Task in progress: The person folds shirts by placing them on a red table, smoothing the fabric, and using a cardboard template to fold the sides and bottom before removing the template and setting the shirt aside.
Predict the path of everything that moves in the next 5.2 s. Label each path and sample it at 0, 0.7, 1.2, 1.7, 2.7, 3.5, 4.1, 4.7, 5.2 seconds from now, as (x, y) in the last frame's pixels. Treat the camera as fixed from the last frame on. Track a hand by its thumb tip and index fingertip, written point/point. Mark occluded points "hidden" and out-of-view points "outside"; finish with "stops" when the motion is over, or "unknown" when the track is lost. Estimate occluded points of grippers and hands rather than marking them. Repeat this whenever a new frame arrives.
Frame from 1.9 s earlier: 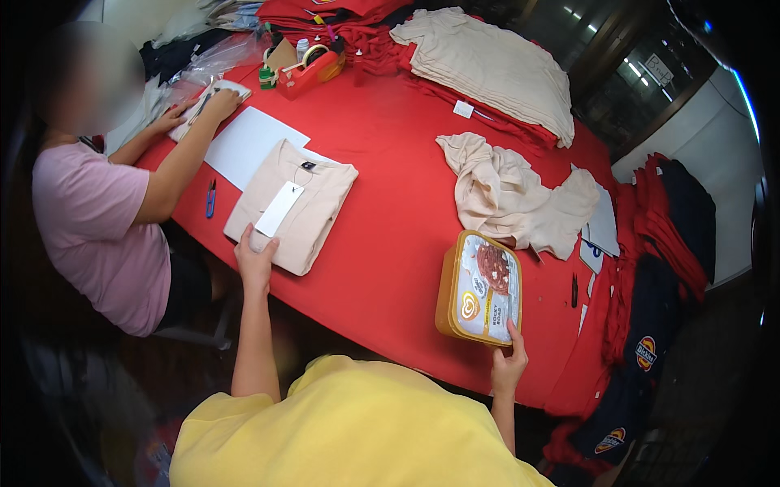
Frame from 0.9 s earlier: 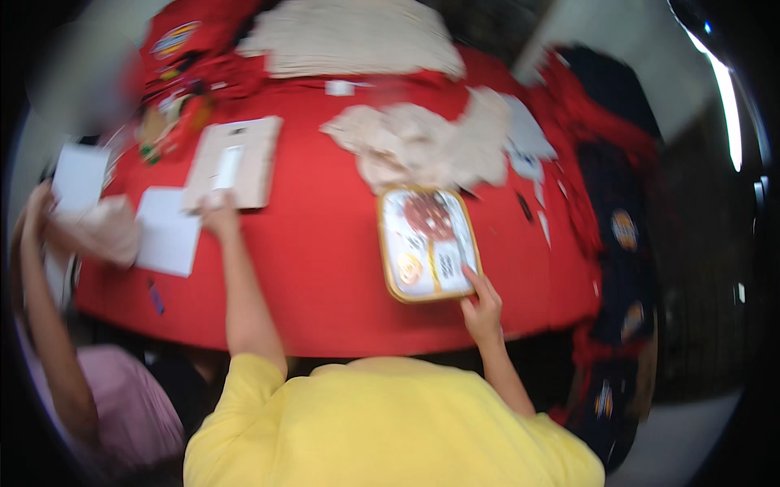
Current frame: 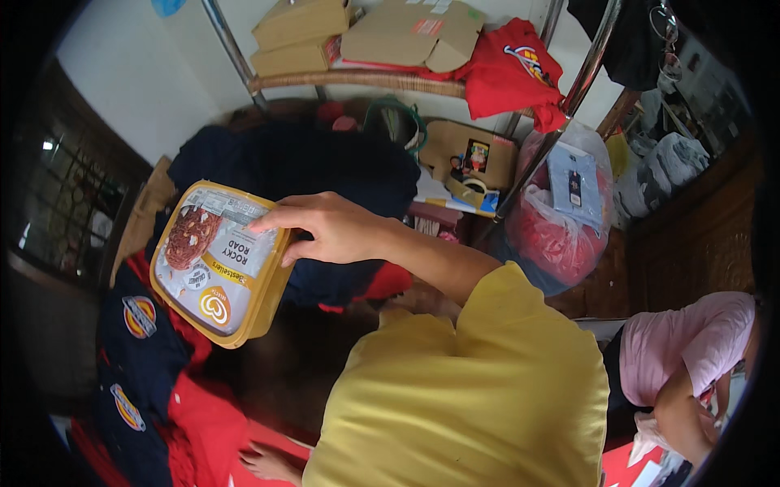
yellow ice cream tub: (222, 262) hidden outside hidden hidden hidden hidden hidden hidden
beige long-sleeve shirt with navy tag: (234, 423) (234, 423) (234, 423) (234, 423) outside outside outside outside outside
left hand: (248, 451)/(236, 459) (267, 456)/(257, 465) (269, 454)/(259, 462) outside outside outside unknown

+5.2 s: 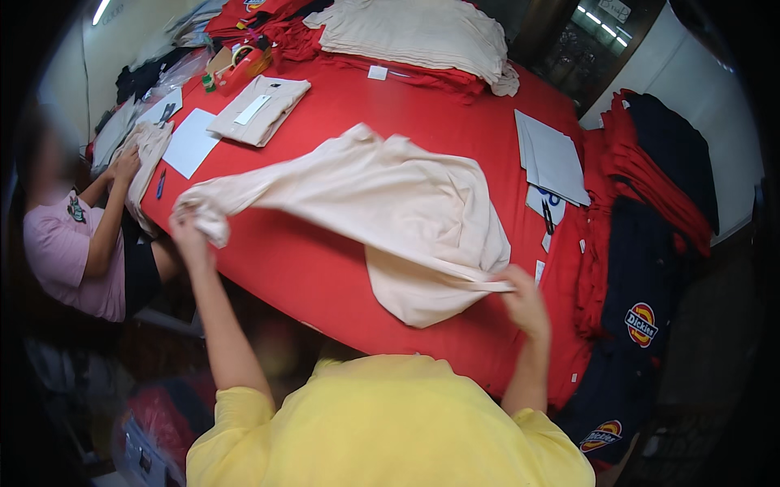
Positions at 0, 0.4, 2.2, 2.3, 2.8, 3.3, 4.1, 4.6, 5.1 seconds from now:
beige long-sleeve shirt with navy tag: (402, 219) (383, 349) (379, 154) (402, 84) (354, 234) (408, 52) (381, 240) stops
left hand: (187, 207)/(186, 204) (81, 117)/(107, 89) (204, 122)/(221, 121) (130, 35)/(151, 23) outside outside (217, 276)/(212, 266) (305, 193)/(311, 183) (295, 133)/(296, 122)
right hand: (501, 291)/(489, 281) (647, 328)/(643, 328) (588, 225)/(594, 206) (725, 200)/(731, 167) (691, 49)/(685, 39) (663, 159)/(657, 137) (484, 356)/(485, 353) (483, 196)/(491, 193) (471, 191)/(488, 181)

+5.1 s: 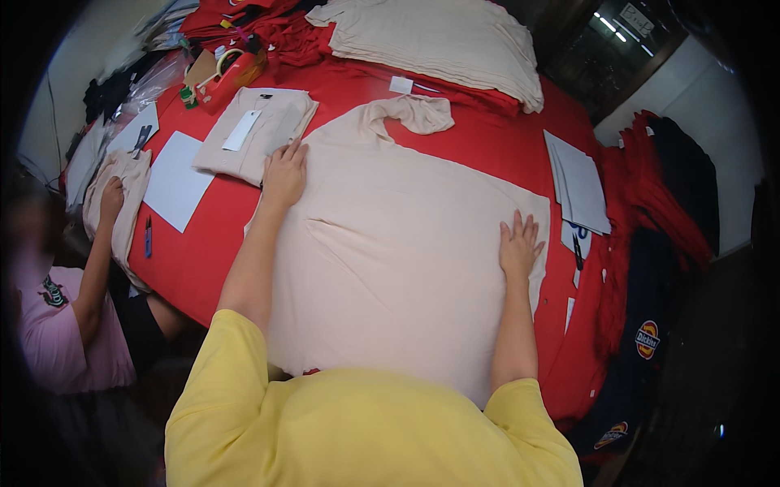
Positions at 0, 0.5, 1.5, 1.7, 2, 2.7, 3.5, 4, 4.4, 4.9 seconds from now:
cardboard folding template: (578, 181) (578, 181) (578, 181) (578, 181) (579, 180) (491, 161) (326, 229) (321, 227) (326, 226) (357, 264)
left hand: (305, 160)/(305, 146) (308, 192)/(306, 174) (234, 248)/(229, 243) (232, 236)/(222, 220) (311, 221)/(313, 200) (262, 237)/(265, 215) (243, 235)/(242, 224) (242, 235)/(242, 224) (331, 229)/(319, 201) (345, 229)/(318, 189)
right hand: (506, 227)/(522, 214) (510, 282)/(526, 267) (518, 337)/(544, 322) (552, 235)/(568, 223) (570, 200)/(581, 196) (539, 184)/(531, 166) (379, 191)/(374, 182) (372, 192)/(368, 180) (375, 189)/(367, 179) (387, 138)/(401, 120)

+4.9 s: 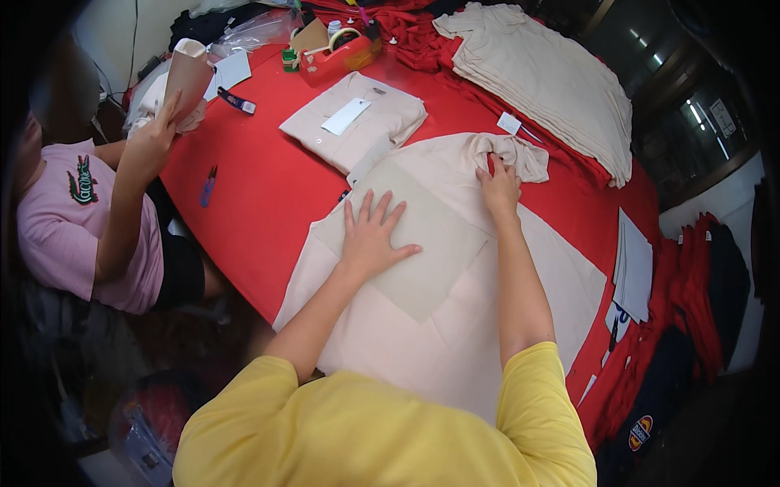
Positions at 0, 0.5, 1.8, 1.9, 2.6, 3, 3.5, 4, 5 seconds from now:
beige long-sleeve shirt with navy tag: (439, 280) (441, 277) (438, 284) (438, 284) (432, 307) (434, 307) (430, 308) (439, 295) (437, 291)
left hand: (417, 250)/(401, 202) (417, 251)/(398, 204) (370, 228)/(374, 198) (368, 230)/(375, 201) (370, 235)/(370, 220) (364, 225)/(365, 227) (360, 250)/(381, 229) (356, 247)/(378, 229) (355, 248)/(360, 242)
right hand: (479, 171)/(496, 156) (480, 169)/(490, 162) outside/(207, 447) outside/(213, 442) (520, 275)/(510, 252) (581, 349)/(589, 343) (565, 341)/(583, 326) (497, 328)/(504, 314) (345, 360)/(335, 351)

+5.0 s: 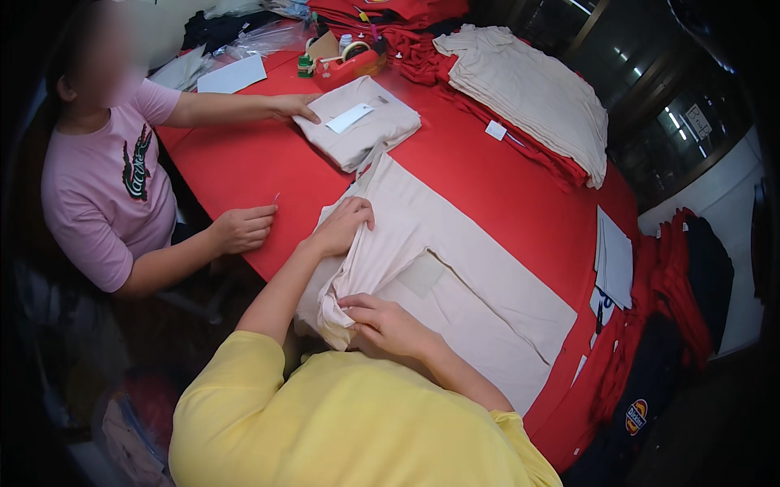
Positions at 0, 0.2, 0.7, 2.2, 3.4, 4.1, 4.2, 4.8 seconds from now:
beige long-sleeve shirt with navy tag: (433, 286) (431, 283) (429, 281) (435, 285) (432, 302) (459, 275) (456, 276) (464, 276)
left hand: (364, 233)/(369, 227) (364, 231)/(369, 228) (358, 229)/(369, 228) (360, 234)/(368, 230) (366, 242)/(367, 214) (365, 203)/(356, 202) (364, 214)/(355, 204) (377, 198)/(374, 190)
right hand: (356, 327)/(346, 319) (353, 330)/(344, 318) (355, 346)/(348, 316) (350, 329)/(340, 311) (450, 309)/(455, 293) (484, 253)/(497, 244) (484, 319)/(501, 306) (586, 324)/(586, 326)

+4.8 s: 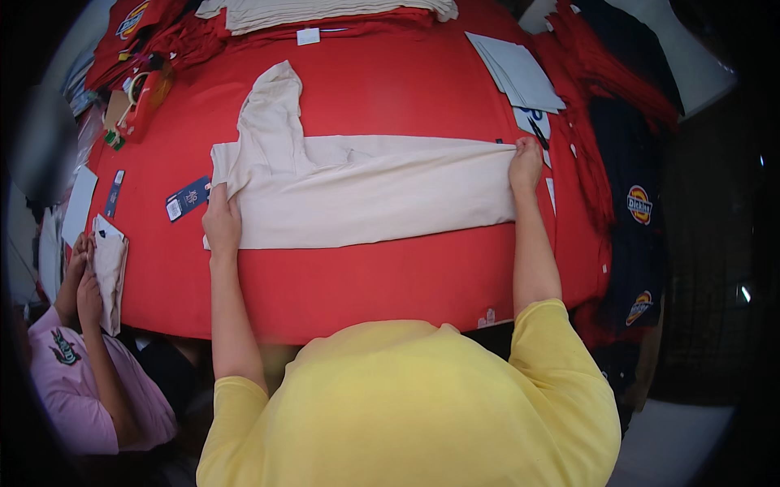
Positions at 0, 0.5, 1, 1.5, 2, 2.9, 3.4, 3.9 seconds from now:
beige long-sleeve shirt with navy tag: (360, 189) (333, 184) (310, 192) (326, 190) (329, 186) (336, 178) (342, 183) (308, 195)
left hand: (232, 192)/(226, 188) (228, 195)/(216, 190) (227, 210)/(228, 197) (227, 196)/(223, 186) (226, 200)/(232, 193) (361, 184)/(342, 154) (424, 209)/(417, 180) (342, 189)/(330, 164)
right hand: (520, 144)/(522, 146) (474, 118)/(475, 108) (276, 89)/(267, 82) (374, 200)/(348, 196) (426, 197)/(401, 186) (510, 195)/(517, 183) (516, 185)/(515, 162) (375, 216)/(365, 202)

